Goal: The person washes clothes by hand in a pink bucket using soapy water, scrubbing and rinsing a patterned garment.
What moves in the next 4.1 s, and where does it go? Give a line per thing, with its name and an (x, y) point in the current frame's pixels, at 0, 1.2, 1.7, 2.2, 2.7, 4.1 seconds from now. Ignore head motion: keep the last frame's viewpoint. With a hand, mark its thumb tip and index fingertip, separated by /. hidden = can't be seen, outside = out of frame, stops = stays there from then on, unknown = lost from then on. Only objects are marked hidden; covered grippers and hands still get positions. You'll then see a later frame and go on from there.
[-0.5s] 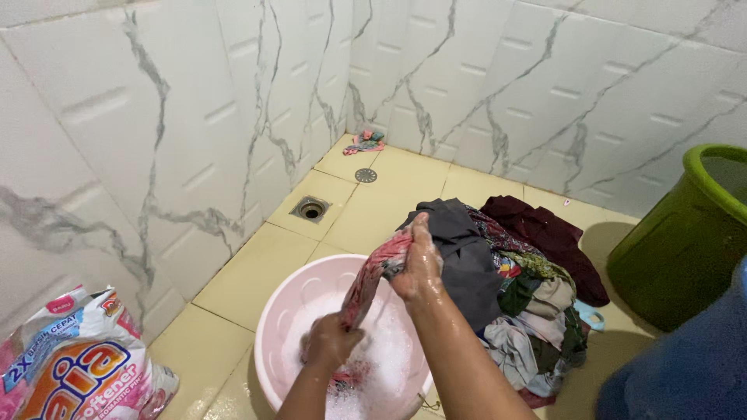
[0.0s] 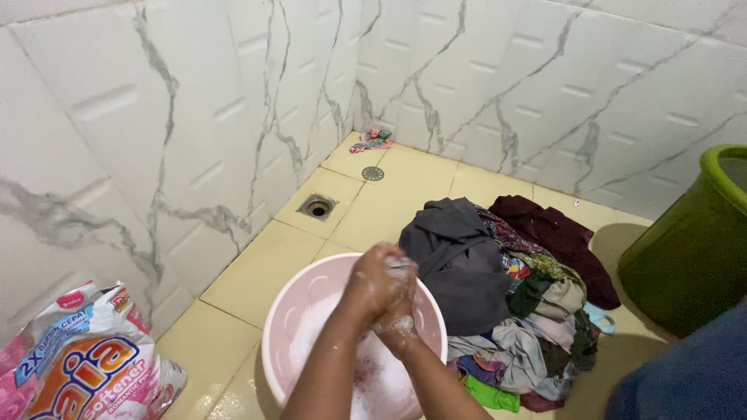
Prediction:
pink patterned garment: (383, 306) (371, 318) (368, 322) (375, 245) (388, 253) (421, 221)
left hand: (395, 281)/(395, 258) (398, 295)/(379, 249) (370, 261)/(370, 259) (389, 254)/(381, 237) (404, 283)/(390, 246) (424, 263)/(411, 254)
right hand: (364, 301)/(389, 273) (337, 267)/(353, 247) (362, 261)/(378, 234) (372, 267)/(372, 260) (393, 249)/(382, 244) (435, 256)/(403, 246)

